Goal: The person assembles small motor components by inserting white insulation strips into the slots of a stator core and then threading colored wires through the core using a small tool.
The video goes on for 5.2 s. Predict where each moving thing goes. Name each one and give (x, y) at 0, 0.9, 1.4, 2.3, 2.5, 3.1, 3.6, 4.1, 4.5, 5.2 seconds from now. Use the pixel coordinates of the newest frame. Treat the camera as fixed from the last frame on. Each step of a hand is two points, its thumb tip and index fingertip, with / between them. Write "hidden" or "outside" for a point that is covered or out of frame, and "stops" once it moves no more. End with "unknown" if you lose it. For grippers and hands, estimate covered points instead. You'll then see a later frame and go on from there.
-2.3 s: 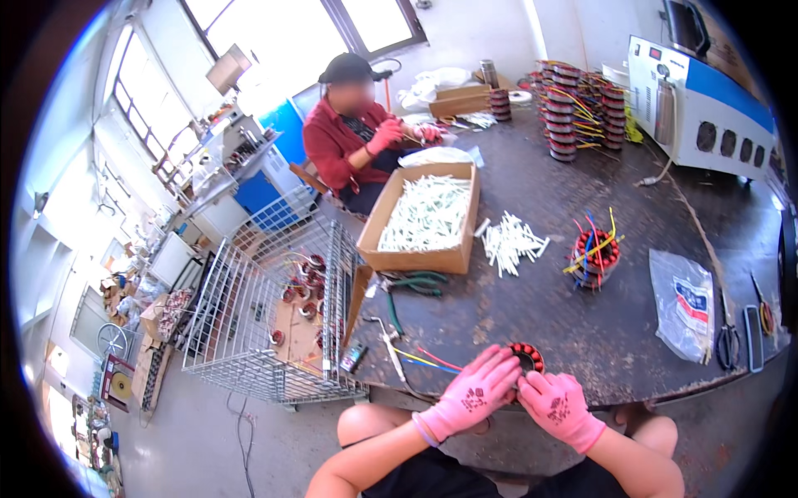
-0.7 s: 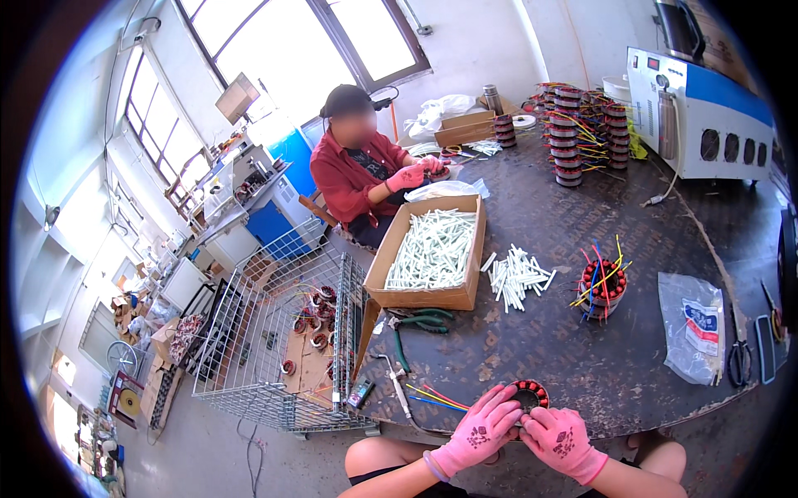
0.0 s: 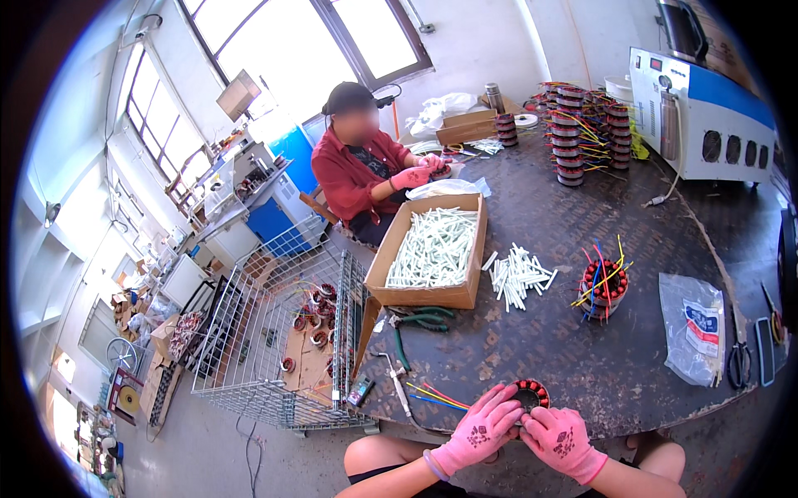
stator ring with red coils and colored wires: (527, 398) (535, 389) (510, 396) (536, 395) stops
white cable tie: hidden hidden hidden (626, 440) (549, 458) (547, 464) (547, 462) (540, 459) (549, 454) (544, 428)
left hand: (514, 432)/(523, 409) (510, 423)/(525, 403) (494, 412)/(504, 400) (516, 422)/(531, 404) (520, 428)/(526, 408) (525, 429)/(531, 407) (526, 429)/(531, 407) (531, 429)/(532, 409) (528, 419)/(531, 411) (529, 417)/(536, 403)
right hand: (524, 433)/(528, 424) (529, 426)/(526, 414) (684, 406)/(689, 401) (616, 490)/(616, 487) outside outside outside (550, 491)/(546, 492) (558, 489)/(554, 483) (553, 454)/(551, 443)

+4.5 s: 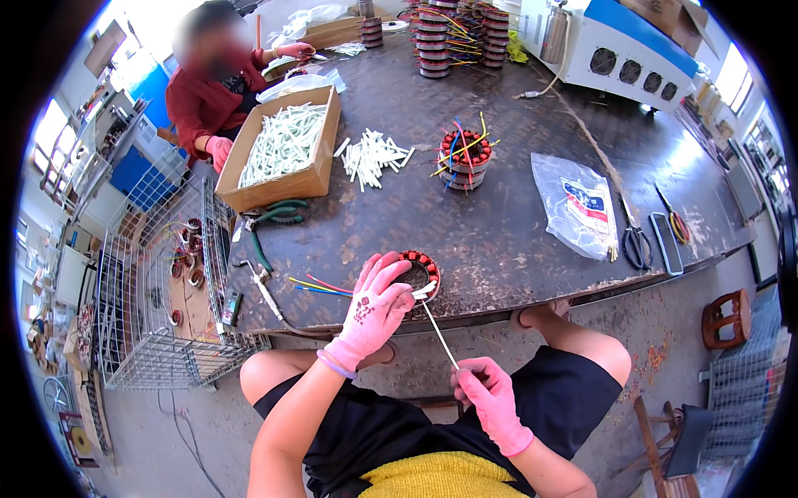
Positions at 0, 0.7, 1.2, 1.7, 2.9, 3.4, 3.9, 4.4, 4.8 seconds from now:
white cable tie: (440, 336) (427, 309) (423, 305) (424, 306) (414, 298) (414, 293) (415, 287) (421, 308) (420, 295)
left hand: (407, 301)/(408, 291) (408, 299)/(412, 283) (409, 302)/(418, 283) (412, 301)/(419, 286) (411, 298)/(418, 286) (422, 302)/(422, 284) stops
right hand: (463, 373)/(457, 368) (444, 335)/(439, 324) (429, 312)/(419, 303) (432, 315)/(425, 314) (423, 306)/(429, 290) (424, 301)/(425, 290) (435, 284)/(434, 277) (426, 304)/(419, 296) (427, 298)/(423, 290)

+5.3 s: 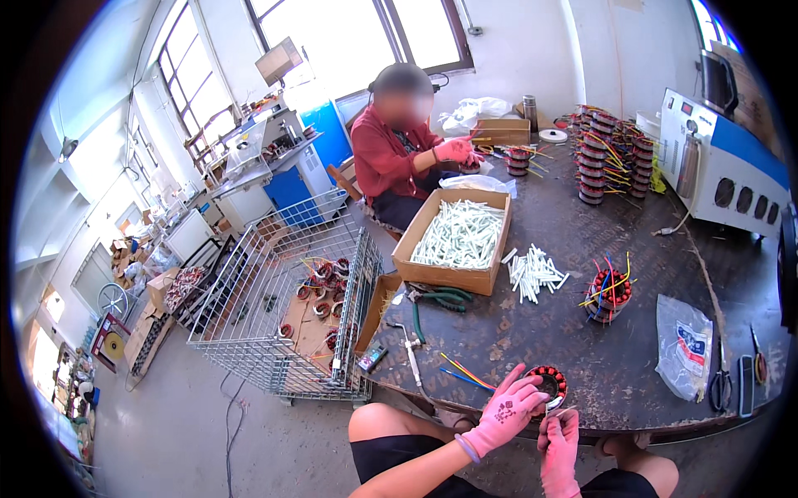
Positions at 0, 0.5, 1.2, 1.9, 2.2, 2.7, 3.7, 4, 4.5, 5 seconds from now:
white cable tie: (551, 413) (552, 359) (564, 376) stops
white cable tie: hidden hidden hidden hidden hidden (689, 398) (689, 402) (694, 396) (567, 445) (555, 447)
left hand: (539, 406)/(545, 396) (544, 406)/(547, 398) (531, 405)/(532, 394) (525, 404)/(527, 393) (525, 405)/(526, 393) (530, 405)/(529, 393) (531, 405)/(529, 393) (527, 403)/(532, 392) (540, 418)/(551, 400) (545, 418)/(552, 409)
right hand: (554, 415)/(556, 417) (554, 359)/(558, 361) (570, 348)/(566, 344) (688, 412)/(689, 405) (690, 414)/(690, 407) (680, 420)/(683, 409) (676, 431)/(684, 414) (678, 428)/(684, 418) (567, 480)/(569, 478) (553, 489)/(557, 487)

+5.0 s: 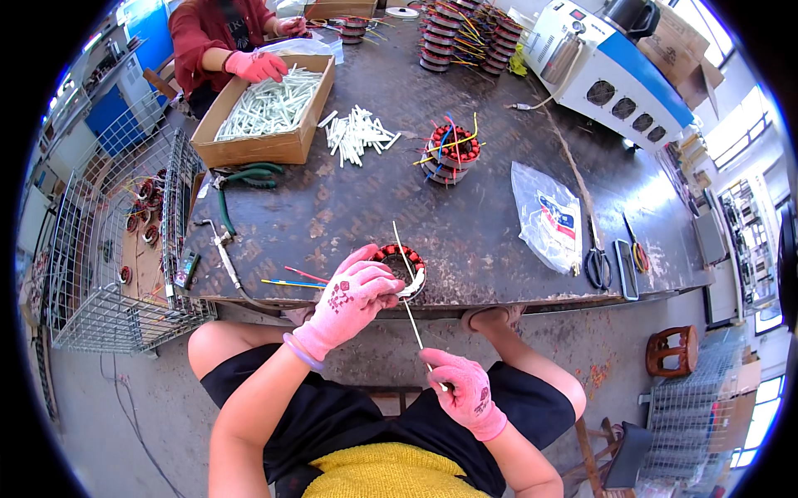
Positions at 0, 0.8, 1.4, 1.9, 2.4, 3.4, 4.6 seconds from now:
white cable tie: (416, 334) (404, 295) (408, 298) (410, 302) (409, 299) (408, 298) (392, 298)
right hand: (431, 382)/(435, 381) (410, 333)/(412, 324) (411, 304)/(405, 304) (412, 306)/(405, 310) (411, 306)/(405, 309) (406, 293)/(402, 306) (405, 295)/(401, 282)

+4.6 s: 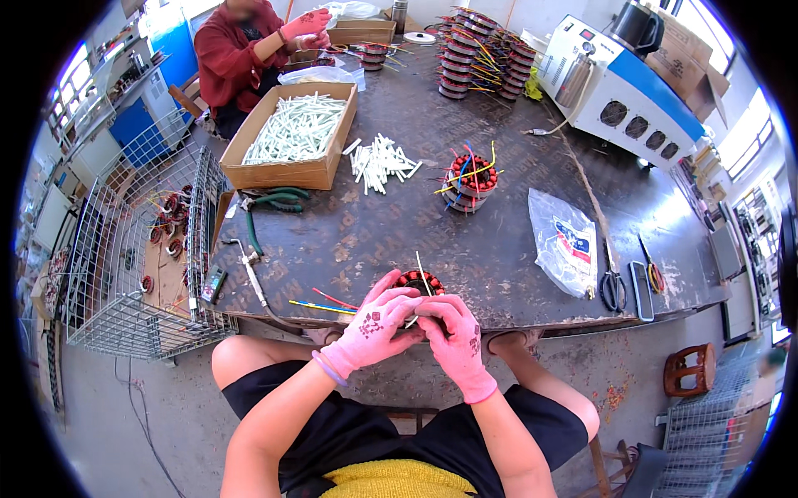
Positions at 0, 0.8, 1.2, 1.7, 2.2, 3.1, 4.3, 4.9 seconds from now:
white cable tie: (411, 321) (435, 303) (421, 282) (423, 265) (419, 269) stops
left hand: (421, 332)/(428, 302) (414, 328)/(419, 312) (420, 333)/(419, 315) (425, 330)/(421, 312) (425, 321)/(418, 314) stops
right hand: (424, 319)/(420, 306) (428, 304)/(425, 302) (422, 282)/(416, 284) (421, 283)/(420, 285) (418, 288)/(416, 287) (421, 281)/(418, 285) stops

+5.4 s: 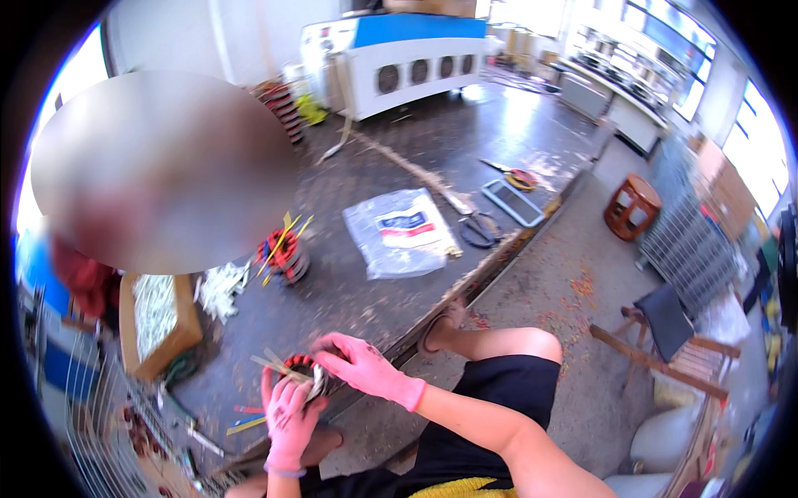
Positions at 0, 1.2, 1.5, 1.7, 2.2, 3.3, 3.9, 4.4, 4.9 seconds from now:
white cable tie: (276, 366) (286, 351) (282, 381) stops
white cable tie: hidden (475, 281) (396, 346) (376, 368) (361, 411) (354, 415) (353, 414) (350, 406) (354, 396)
right hand: (328, 352)/(324, 343) (480, 308)/(482, 307) (413, 394)/(403, 390) (399, 408)/(396, 408) (394, 434)/(403, 439) (384, 439)/(396, 445) (384, 440)/(396, 446) (372, 427)/(385, 434) (371, 410)/(369, 414)

